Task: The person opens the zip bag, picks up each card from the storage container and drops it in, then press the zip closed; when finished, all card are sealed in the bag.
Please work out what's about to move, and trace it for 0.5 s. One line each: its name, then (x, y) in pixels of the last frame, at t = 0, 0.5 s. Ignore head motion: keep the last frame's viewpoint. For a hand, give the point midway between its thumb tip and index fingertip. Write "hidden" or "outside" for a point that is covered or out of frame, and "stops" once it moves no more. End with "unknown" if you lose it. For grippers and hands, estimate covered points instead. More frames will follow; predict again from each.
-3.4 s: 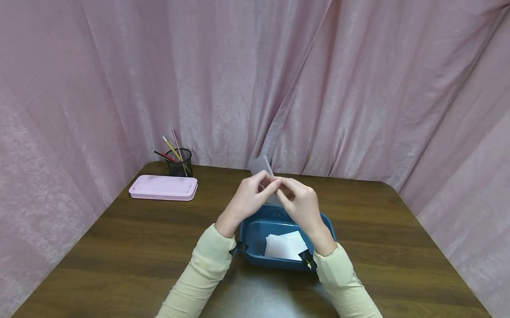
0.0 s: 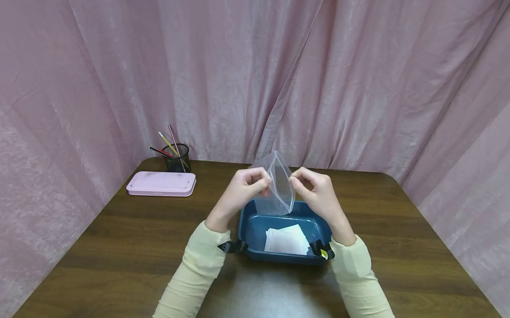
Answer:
left hand: (268, 184) (254, 182)
right hand: (288, 182) (302, 180)

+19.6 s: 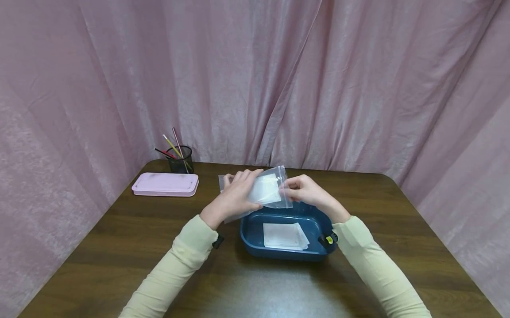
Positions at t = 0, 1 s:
clear plastic zip bag: (257, 192) (245, 184)
white card: (262, 190) (247, 181)
left hand: (261, 188) (248, 177)

